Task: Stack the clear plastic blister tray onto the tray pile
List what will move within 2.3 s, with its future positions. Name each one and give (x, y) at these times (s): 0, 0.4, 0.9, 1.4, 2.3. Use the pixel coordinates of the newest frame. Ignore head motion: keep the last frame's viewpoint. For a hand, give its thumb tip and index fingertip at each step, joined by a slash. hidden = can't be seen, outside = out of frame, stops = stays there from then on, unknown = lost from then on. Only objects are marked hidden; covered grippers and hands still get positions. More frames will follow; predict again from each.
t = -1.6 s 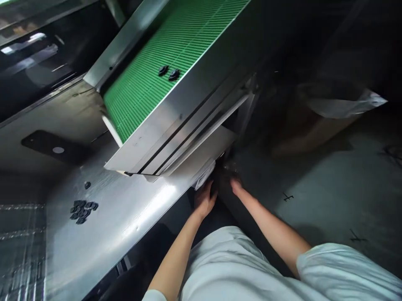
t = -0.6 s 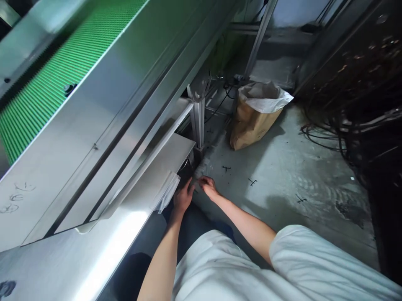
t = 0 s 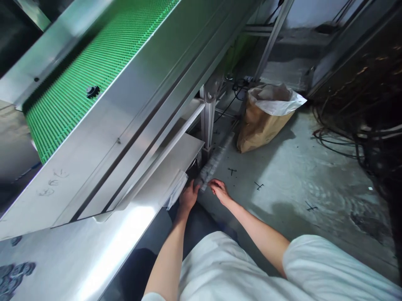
clear plastic blister tray: (215, 161) (215, 165) (216, 166) (207, 170) (212, 165)
right hand: (208, 183)/(209, 186) (218, 189)/(220, 193) (216, 191)/(217, 194) (202, 182)/(204, 185) (208, 185)/(210, 187)

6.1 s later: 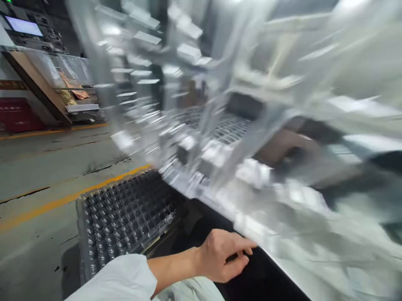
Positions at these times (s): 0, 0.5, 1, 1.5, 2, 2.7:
clear plastic blister tray: hidden (189, 106) (232, 154) (228, 153) (225, 153) (232, 132)
left hand: (244, 263)/(257, 251) (193, 267)/(170, 189) (172, 151)/(157, 134) (166, 137)/(160, 125) (156, 115)/(164, 115) unknown

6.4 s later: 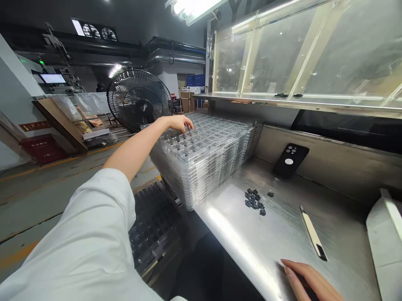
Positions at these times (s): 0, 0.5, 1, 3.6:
left hand: (183, 133)/(193, 130) (184, 130)/(192, 125) (186, 133)/(189, 126) (191, 127)/(189, 122)

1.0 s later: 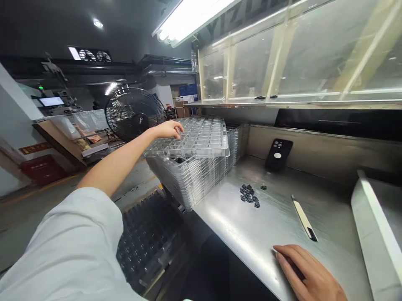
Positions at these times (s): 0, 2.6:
clear plastic blister tray: (193, 136) (202, 133)

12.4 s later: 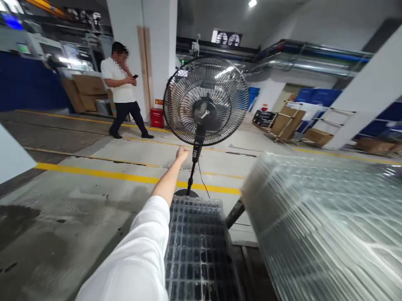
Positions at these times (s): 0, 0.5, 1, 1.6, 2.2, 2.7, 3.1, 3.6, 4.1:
left hand: (191, 149)/(188, 148) (207, 155)/(205, 154) (266, 231)/(274, 232) unknown

